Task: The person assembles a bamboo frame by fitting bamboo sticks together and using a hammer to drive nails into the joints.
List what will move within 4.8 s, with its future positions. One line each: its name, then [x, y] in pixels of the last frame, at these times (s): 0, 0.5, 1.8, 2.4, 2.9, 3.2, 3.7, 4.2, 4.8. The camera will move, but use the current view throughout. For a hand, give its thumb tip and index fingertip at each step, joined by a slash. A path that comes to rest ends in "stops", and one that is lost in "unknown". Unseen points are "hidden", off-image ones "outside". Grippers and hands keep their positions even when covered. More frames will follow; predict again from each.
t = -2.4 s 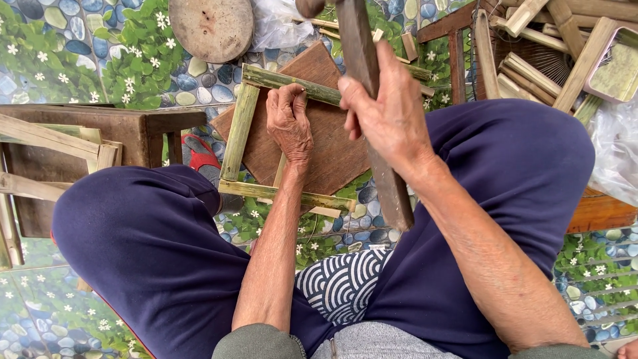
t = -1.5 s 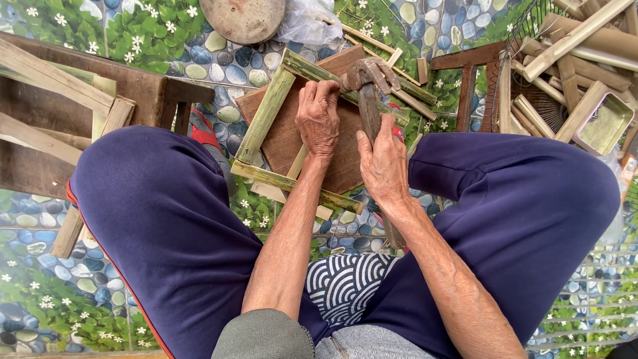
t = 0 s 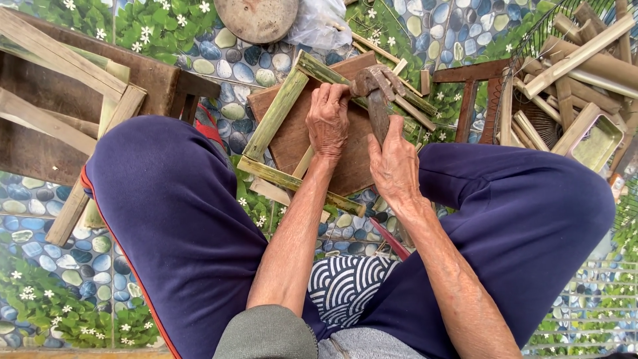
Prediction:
claw hammer with wooden handle: [384, 130] [382, 129] [385, 129] [394, 120] [390, 121] [394, 123] [387, 124] [382, 127] [385, 129]
left hand: [348, 93]/[348, 96] [347, 92]/[347, 95] [349, 96]/[345, 86] [350, 92]/[347, 93] [347, 95]/[346, 94] [337, 99]/[337, 78] [333, 94]/[341, 67] [332, 105]/[335, 78] [334, 108]/[336, 76]
right hand: [374, 135]/[385, 119] [374, 135]/[383, 121] [371, 132]/[384, 118] [383, 124]/[395, 110] [381, 124]/[390, 113] [381, 121]/[395, 110] [372, 126]/[388, 119] [368, 132]/[383, 124] [372, 134]/[390, 124]

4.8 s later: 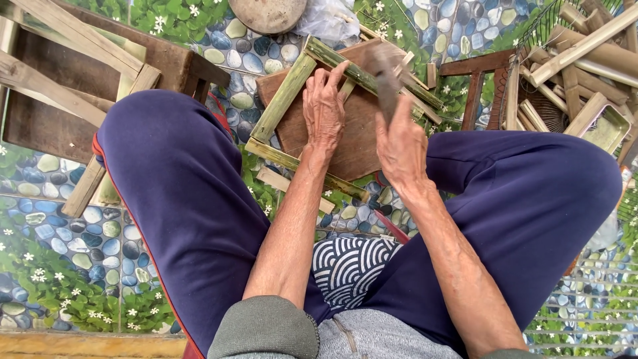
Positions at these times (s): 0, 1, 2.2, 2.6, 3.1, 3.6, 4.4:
claw hammer with wooden handle: [392, 110] [401, 106] [388, 68] [399, 80] [395, 95] [483, 105] [480, 26]
left hand: [342, 92]/[345, 60] [344, 88]/[344, 62] [340, 89]/[344, 64] [341, 87]/[345, 63] [341, 90]/[345, 62] [325, 108]/[340, 72] outside
right hand: [379, 114]/[397, 105] [384, 106]/[403, 97] [381, 85]/[393, 61] [389, 96]/[404, 87] [383, 106]/[393, 100] [464, 88]/[452, 87] outside

